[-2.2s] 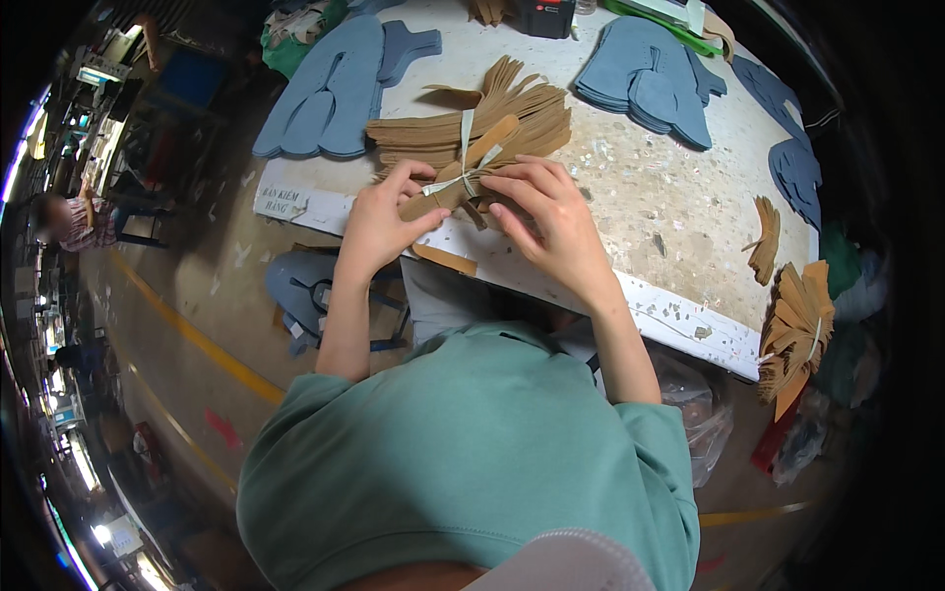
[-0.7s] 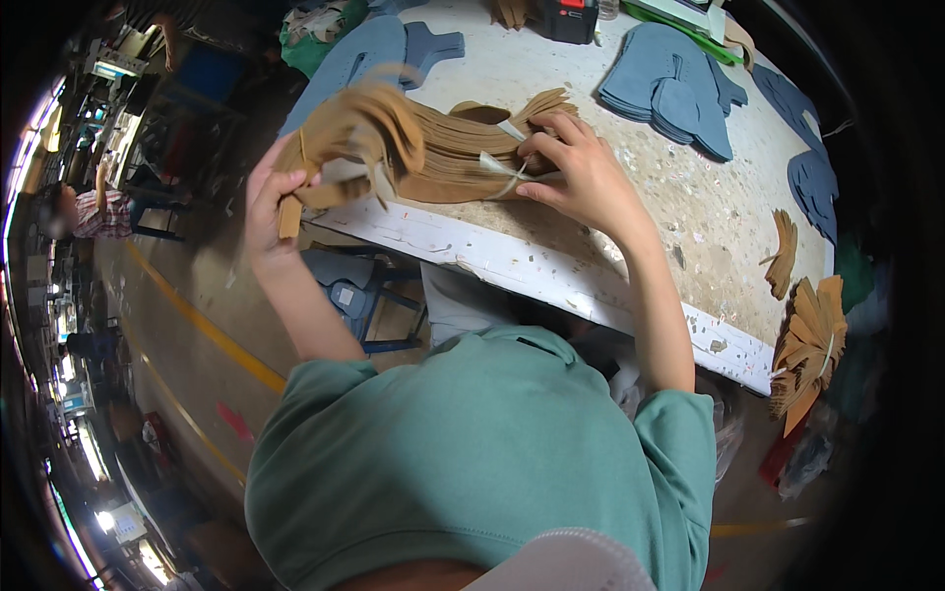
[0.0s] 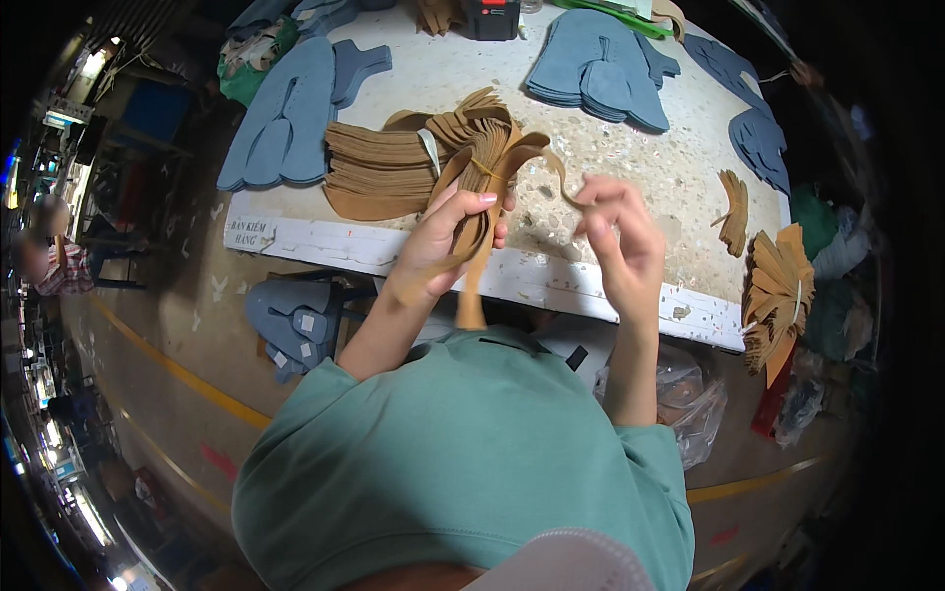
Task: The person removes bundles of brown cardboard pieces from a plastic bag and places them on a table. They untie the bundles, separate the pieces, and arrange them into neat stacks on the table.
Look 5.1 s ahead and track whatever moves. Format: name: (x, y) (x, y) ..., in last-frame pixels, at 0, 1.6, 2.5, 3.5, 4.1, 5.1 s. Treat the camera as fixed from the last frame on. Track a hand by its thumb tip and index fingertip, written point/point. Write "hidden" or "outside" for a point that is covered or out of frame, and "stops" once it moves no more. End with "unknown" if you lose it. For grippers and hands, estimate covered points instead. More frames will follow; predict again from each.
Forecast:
small bundle of narrow brown strips: (481, 185) (508, 216) (586, 181) (592, 227) (593, 259) (592, 245)
left hand: (487, 198)/(501, 180) (484, 212)/(533, 211) (526, 160)/(532, 121) (576, 258)/(577, 213) (575, 273)/(574, 241) (596, 241)/(578, 209)
right hand: (569, 222)/(572, 195) (603, 141)/(615, 117) (539, 206)/(547, 155) (596, 240)/(606, 237) (665, 246)/(668, 248) (618, 230)/(621, 230)

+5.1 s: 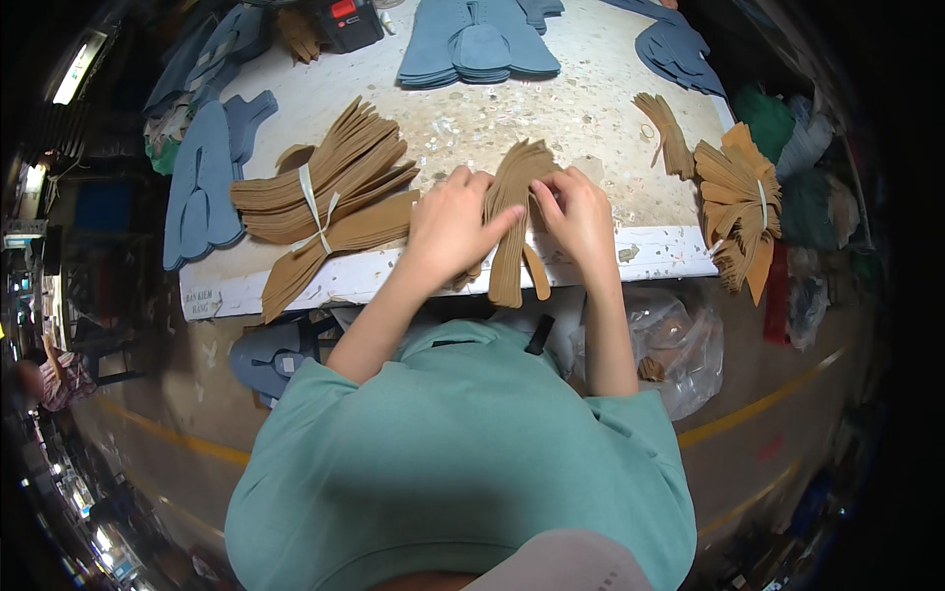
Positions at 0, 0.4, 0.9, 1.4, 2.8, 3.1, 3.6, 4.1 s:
small bundle of narrow brown strips: (511, 214) (481, 204) (478, 204) (478, 203) (475, 188) (476, 184) (478, 221) (471, 219)
left hand: (511, 209)/(486, 182) (472, 192)/(445, 173) (471, 193)/(446, 170) (469, 192)/(449, 171) (309, 360)/(296, 364) (231, 348)/(204, 358) (475, 191)/(444, 171) (463, 202)/(439, 181)
right hand: (534, 190)/(539, 189) (494, 186)/(497, 171) (489, 192)/(498, 171) (476, 200)/(499, 167) (467, 198)/(494, 149) (465, 198)/(493, 147) (483, 205)/(493, 171) (478, 207)/(490, 176)

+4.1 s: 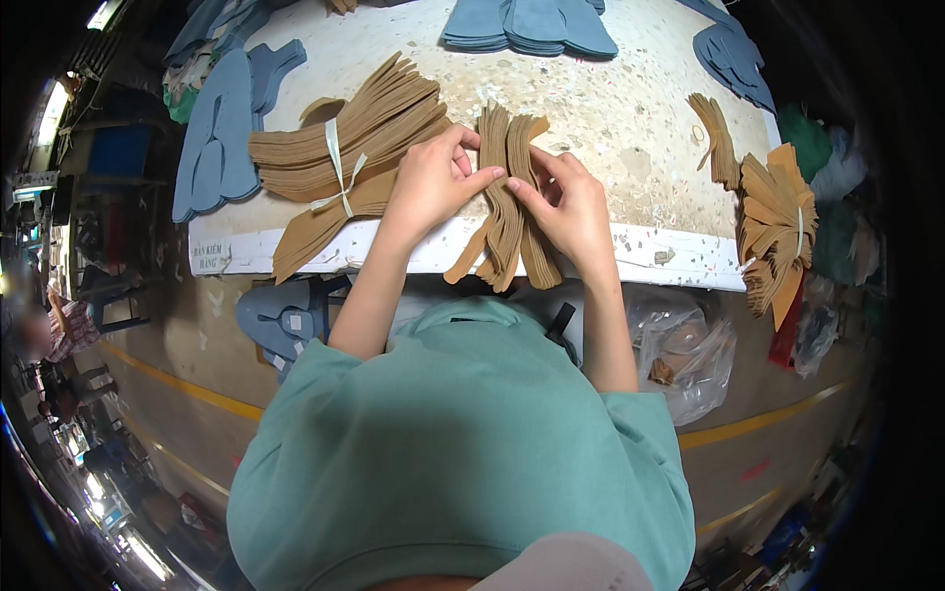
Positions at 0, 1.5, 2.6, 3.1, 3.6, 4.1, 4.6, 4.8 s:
small bundle of narrow brown strips: (506, 195) (523, 175) (237, 191) (168, 285) (279, 162) (286, 111) (303, 112) (325, 103)
large bundle of wide brown strips: (340, 160) (340, 160) (340, 160) (343, 152) (532, 158) (492, 179) stops
white tie band: (338, 170) (338, 170) (338, 170) (353, 180) (545, 178) (536, 189) stops
left hand: (500, 176)/(476, 151) (530, 146)/(529, 121) (225, 201)/(213, 158) (148, 296)/(135, 272) (264, 168)/(270, 128) (292, 91)/(296, 70) (316, 129)/(321, 105) (329, 139)/(332, 122)
right hand: (516, 184)/(532, 153) (539, 151)/(540, 106) (302, 171)/(257, 84) (393, 179)/(338, 114) (570, 171)/(549, 85) (246, 92)/(242, 58) (270, 48)/(281, 44) (307, 44)/(315, 44)

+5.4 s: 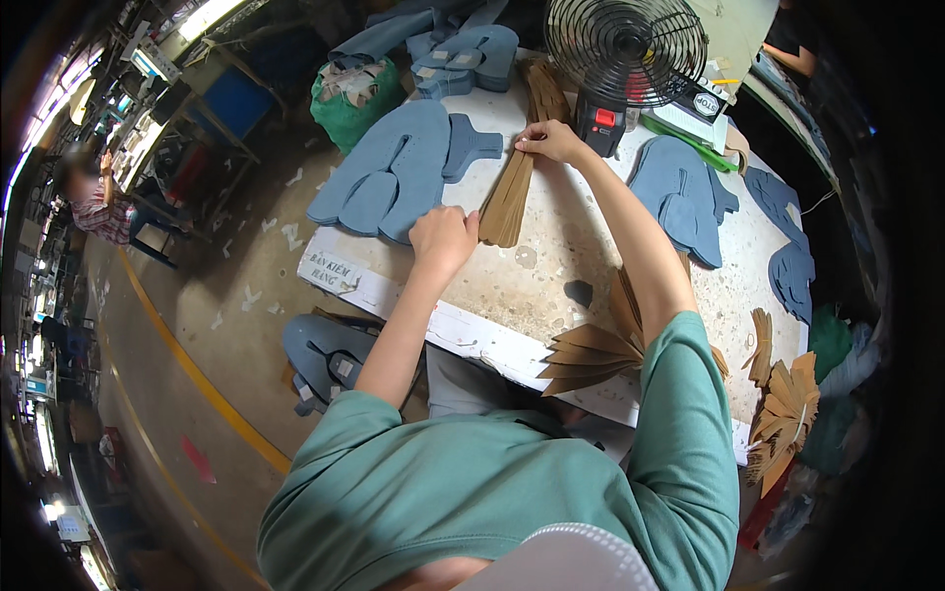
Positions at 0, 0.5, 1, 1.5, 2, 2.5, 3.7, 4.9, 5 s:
large bundle of wide brown strips: (617, 337) (617, 337) (617, 337) (617, 337) (656, 328) (681, 322) (681, 322) (665, 333) (630, 341)
white tie band: (654, 359) (654, 359) (654, 359) (654, 359) (660, 356) (682, 330) (724, 307) (683, 350) (724, 336)
left hand: (475, 217)/(458, 223) (494, 209)/(485, 200) (498, 205)/(485, 195) (503, 213)/(486, 180) (616, 379)/(682, 323) (634, 331)/(687, 279) (678, 279)/(680, 302) (632, 314)/(653, 313) (615, 349)/(631, 297)
right hand: (515, 147)/(522, 142) (502, 192)/(525, 178) (512, 191)/(518, 178) (591, 195)/(579, 178) (645, 378)/(692, 318) (689, 349)/(711, 303) (693, 343)/(715, 329) (690, 333)/(691, 329) (710, 338)/(714, 324)

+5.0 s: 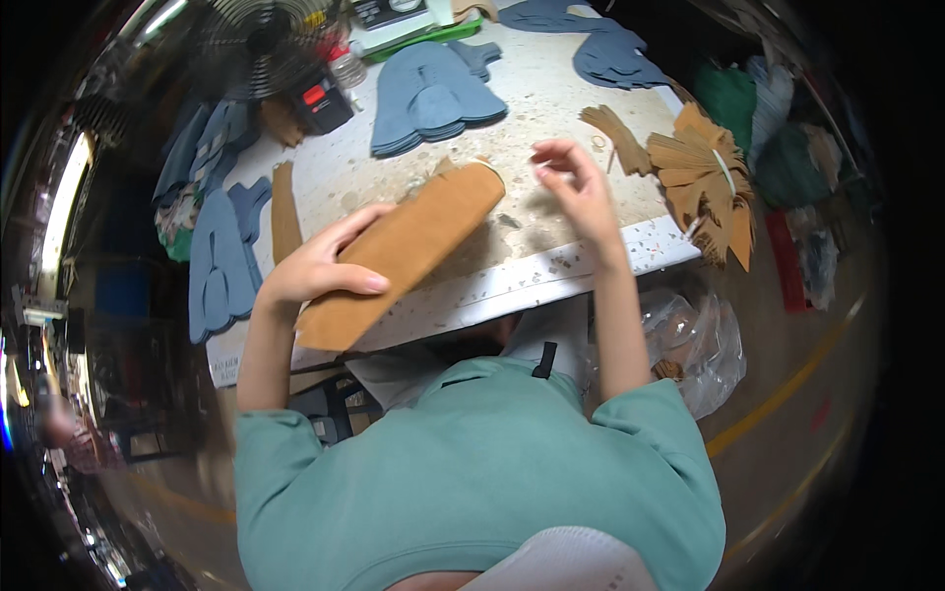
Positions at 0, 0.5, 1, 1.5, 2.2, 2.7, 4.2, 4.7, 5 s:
large bundle of wide brown strips: (406, 251) (422, 268) (415, 317) (407, 183) (359, 137) (429, 162) (371, 149) (430, 271) (431, 271)
white tie band: (489, 167) (439, 239) (459, 208) (479, 177) (551, 200) (742, 265) hidden hidden hidden
left hand: (383, 272)/(401, 213) (402, 328)/(402, 247) (368, 355)/(401, 285) (325, 200)/(397, 171) (289, 177)/(366, 133) (374, 164)/(443, 153) (332, 182)/(378, 160) (418, 299)/(398, 281) (421, 323)/(378, 311)
right hand: (528, 177)/(524, 161) (465, 236)/(468, 227) (500, 178)/(487, 174) (462, 197)/(478, 150) (564, 192)/(564, 193) (757, 255)/(761, 245) (640, 163)/(625, 149) (399, 249)/(390, 212) (389, 236)/(389, 184)

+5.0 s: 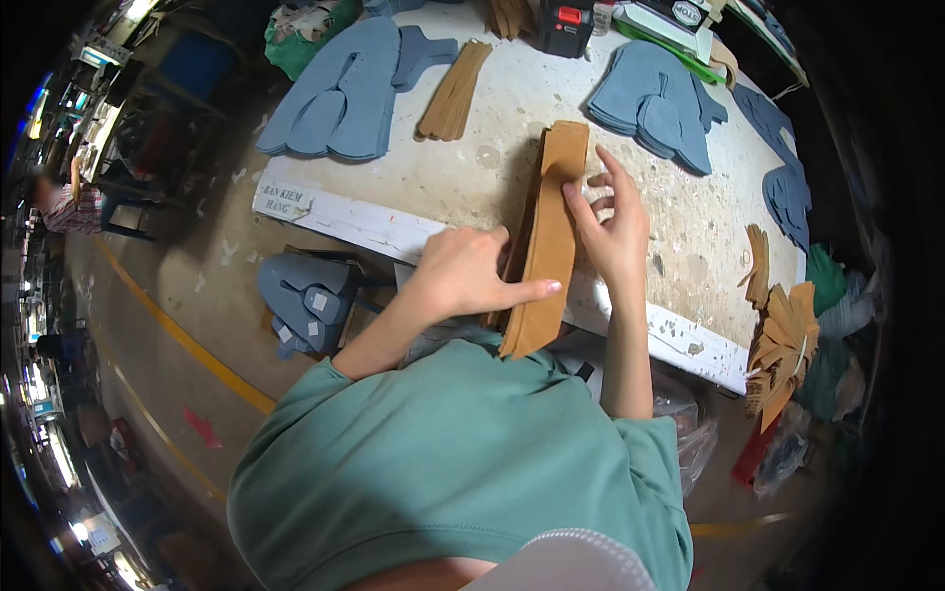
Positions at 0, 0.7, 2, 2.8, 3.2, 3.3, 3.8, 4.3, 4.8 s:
large bundle of wide brown strips: (543, 239) (542, 247) (547, 236) (596, 242) (596, 242) (596, 242) (584, 233) (515, 219) (553, 236)
thin stack of wide brown strips: hidden hidden hidden hidden hidden hidden (631, 256) (633, 255) (667, 281)
left hand: (545, 296)/(495, 249) (509, 222)/(525, 230) (541, 229)/(536, 215) (600, 239)/(596, 201) (594, 236)/(593, 200) (597, 240)/(593, 199) (595, 225)/(599, 188) (492, 198)/(486, 161) (539, 222)/(538, 185)
right hand: (567, 196)/(597, 153) (536, 243)/(561, 187) (565, 222)/(583, 187) (611, 240)/(626, 217) (601, 243)/(627, 217) (608, 243)/(632, 221) (638, 248)/(650, 229) (633, 256)/(652, 233) (678, 279)/(679, 256)

